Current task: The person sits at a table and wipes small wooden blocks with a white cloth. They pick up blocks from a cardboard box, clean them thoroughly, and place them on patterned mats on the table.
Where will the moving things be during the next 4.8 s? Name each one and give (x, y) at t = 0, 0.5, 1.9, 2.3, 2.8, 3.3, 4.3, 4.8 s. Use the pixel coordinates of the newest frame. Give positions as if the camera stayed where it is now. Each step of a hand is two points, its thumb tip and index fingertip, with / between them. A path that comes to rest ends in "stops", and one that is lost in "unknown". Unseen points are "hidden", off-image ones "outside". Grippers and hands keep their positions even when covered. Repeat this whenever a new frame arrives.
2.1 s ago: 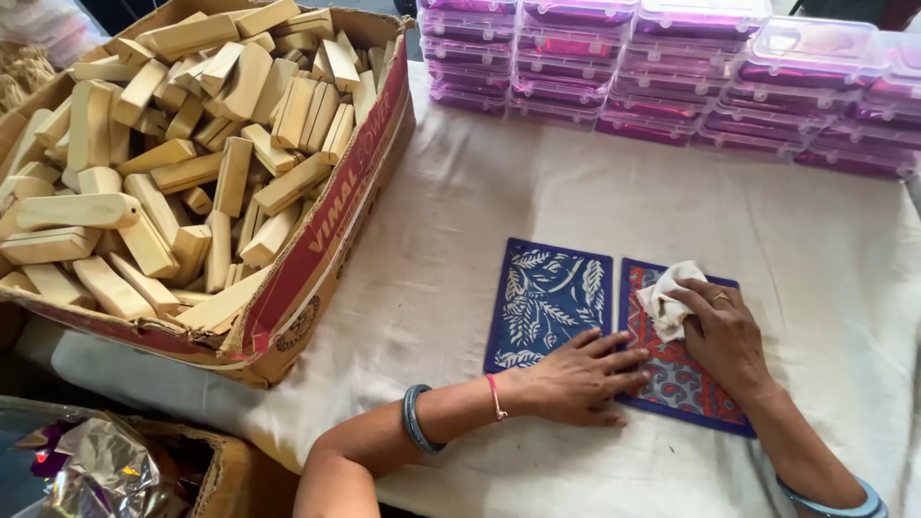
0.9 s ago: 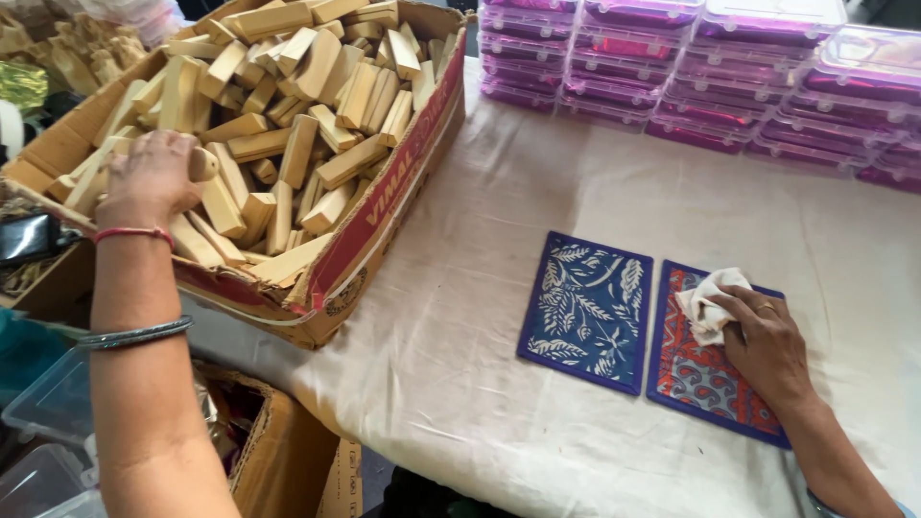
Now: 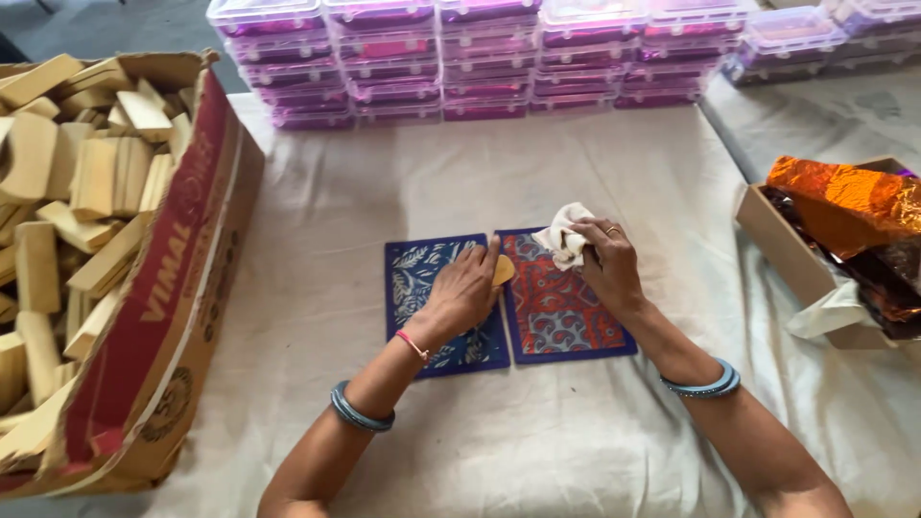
white cloth: (564, 236) (559, 235) (515, 264) (478, 282) (602, 211) (502, 262) (527, 256) (534, 259)
left hand: (499, 290)/(493, 233) (478, 301)/(464, 281) (473, 270)/(470, 272) (482, 305)/(477, 286) (481, 278)/(474, 254) (479, 299)/(465, 273) (485, 308)/(467, 283) (480, 291)/(473, 261)
right hand: (587, 247)/(569, 227) (585, 251)/(563, 229) (531, 280)/(509, 258) (492, 303)/(466, 288) (630, 233)/(611, 192) (514, 290)/(490, 264) (531, 278)/(515, 258) (541, 267)/(530, 242)

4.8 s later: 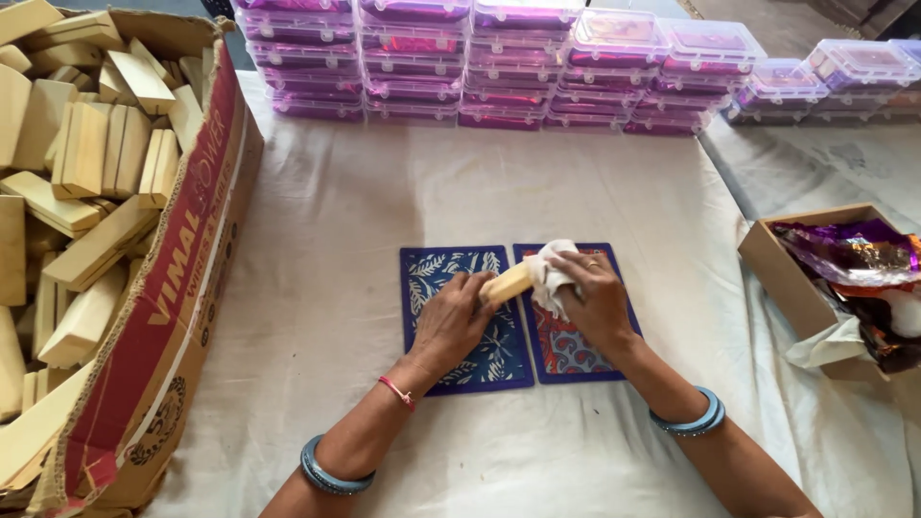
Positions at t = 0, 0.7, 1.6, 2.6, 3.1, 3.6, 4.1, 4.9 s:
white cloth: (550, 276) (515, 286) (556, 266) (547, 280) (520, 316) (568, 275) (507, 308) (528, 285)
rounded wooden block: (514, 281) (505, 289) (506, 278) (502, 286) (501, 308) (508, 293) (517, 291) (509, 287)
left hand: (498, 306)/(491, 274) (495, 311)/(487, 284) (486, 282)/(477, 279) (511, 302)/(502, 267) (506, 324)/(513, 287) (511, 320)/(495, 285) (494, 323)/(484, 257) (501, 314)/(497, 283)
right hand: (556, 285)/(548, 259) (533, 307)/(513, 284) (561, 276)/(551, 254) (564, 287)/(553, 272) (517, 338)/(507, 314) (585, 270)/(582, 251) (520, 320)/(496, 295) (543, 311)/(517, 276)

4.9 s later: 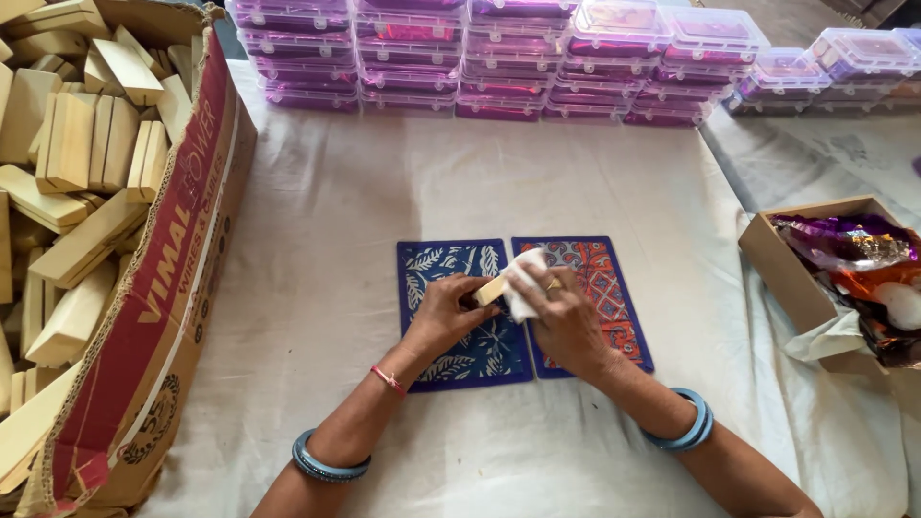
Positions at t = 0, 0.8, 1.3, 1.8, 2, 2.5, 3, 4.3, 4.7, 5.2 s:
white cloth: (524, 282) (545, 292) (546, 294) (561, 275) (559, 274) (502, 303) (543, 292) (521, 308) (533, 298) (510, 309)
left hand: (497, 311)/(493, 280) (513, 309)/(503, 284) (495, 304)/(503, 261) (496, 318)/(482, 270) (489, 323)/(466, 295) (485, 314)/(483, 265) (491, 318)/(483, 261) (506, 303)/(506, 269) (474, 270)/(488, 260) (485, 278)/(495, 263)
right hand: (539, 308)/(513, 273) (560, 303)/(544, 272) (543, 304)/(547, 275) (570, 275)/(562, 253) (568, 275)/(561, 252) (518, 331)/(487, 307) (541, 298)/(535, 269) (509, 315)/(516, 275) (539, 300)/(539, 271) (508, 337)/(488, 305)

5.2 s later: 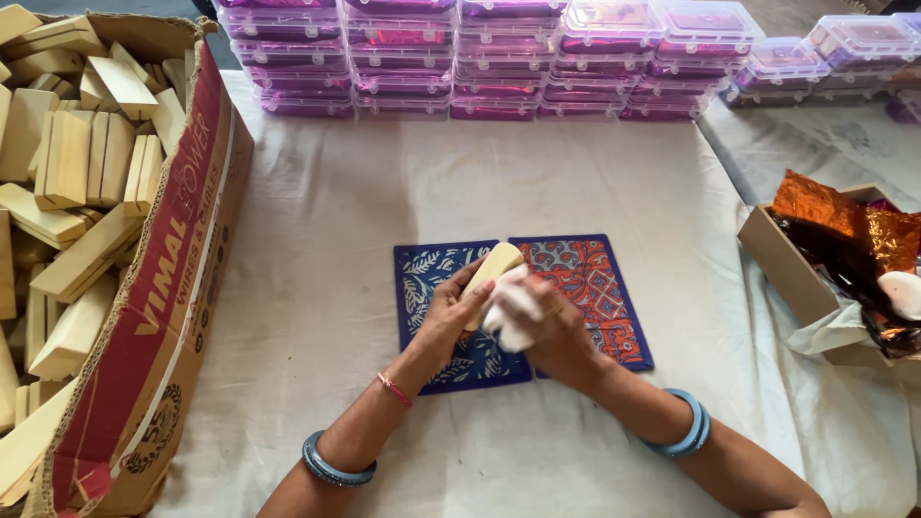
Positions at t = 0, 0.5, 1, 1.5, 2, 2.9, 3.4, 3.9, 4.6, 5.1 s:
white cloth: (511, 308) (549, 270) (515, 297) (531, 292) (537, 301) (558, 290) (574, 286) (498, 314) (555, 291) (569, 291)
rounded wooden block: (489, 281) (504, 298) (496, 296) (501, 297) (496, 300) (508, 291) (517, 291) (520, 292) (512, 296) (497, 292)
left hand: (486, 278)/(496, 262) (496, 312)/(480, 264) (479, 308)/(471, 289) (479, 313)/(477, 291) (484, 319)/(479, 271) (493, 314)/(482, 275) (503, 316)/(480, 304) (481, 308)/(479, 298) (503, 318)/(483, 306) (507, 299)/(496, 278)
right hand: (510, 336)/(489, 305) (559, 279)/(550, 250) (529, 326)/(492, 297) (543, 314)/(517, 292) (545, 328)/(525, 313) (562, 313)/(540, 280) (580, 292)/(568, 256) (502, 344)/(478, 307) (555, 316)/(542, 274) (571, 302)/(566, 268)

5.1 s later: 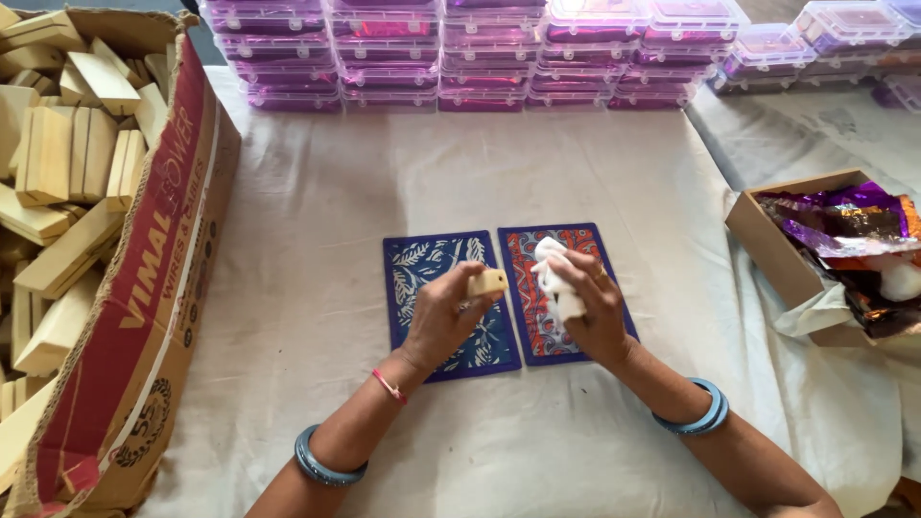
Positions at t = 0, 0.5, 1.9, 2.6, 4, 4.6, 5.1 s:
white cloth: (557, 281) (546, 296) (540, 286) (542, 284) (476, 300) (480, 295) (551, 290)
rounded wooden block: (485, 283) (504, 284) (499, 286) (506, 288) (478, 296) (487, 298) (501, 298)
left hand: (496, 290)/(484, 269) (513, 306)/(498, 289) (480, 270)/(504, 251) (512, 295)/(517, 261) (468, 319)/(462, 289) (478, 330)/(464, 300) (482, 329)/(465, 302)
right hand: (559, 292)/(553, 258) (543, 301)/(534, 260) (538, 311)/(528, 279) (536, 313)/(533, 268) (487, 316)/(463, 296) (489, 311)/(475, 293) (554, 309)/(537, 277)

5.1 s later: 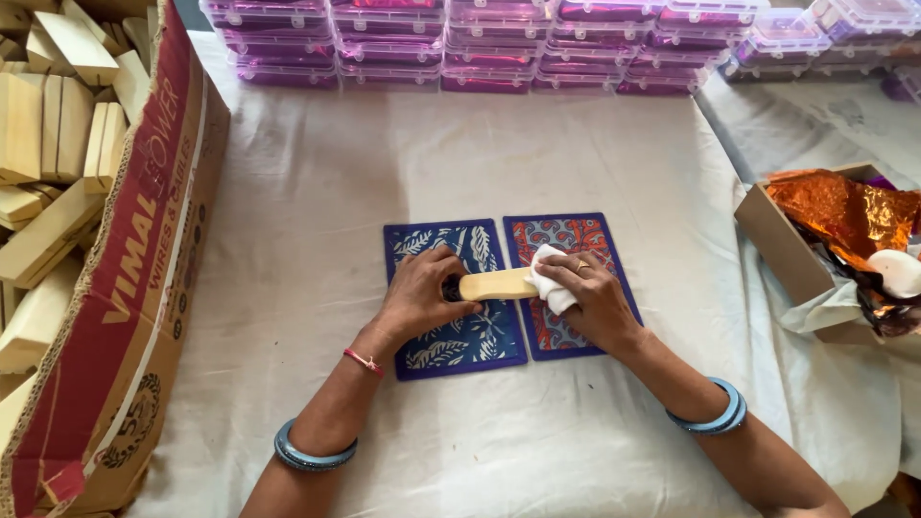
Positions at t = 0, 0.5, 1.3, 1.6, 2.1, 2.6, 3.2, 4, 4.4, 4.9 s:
white cloth: (551, 278) (558, 278) (542, 292) (522, 327) (574, 261) (512, 304) (550, 265) (540, 277) (549, 270) (556, 274)
rounded wooden block: (499, 285) (487, 272) (512, 290) (505, 284) (522, 290) (512, 292) (513, 277) stops
left hand: (479, 317)/(462, 289) (487, 259)/(471, 247) (517, 293)/(514, 245) (484, 266)/(512, 255) (506, 295)/(504, 249) (485, 301)/(495, 243) (492, 304)/(486, 239) (497, 307)/(488, 238) (497, 306)/(493, 240) (495, 304)/(489, 245)
right hand: (553, 297)/(537, 264) (559, 293)/(550, 266) (537, 321)/(527, 284) (525, 347)/(501, 330) (580, 286)/(563, 245) (520, 320)/(495, 303) (557, 290)/(541, 249) (541, 300)/(530, 265) (558, 296)/(539, 256) (551, 287)/(557, 259)

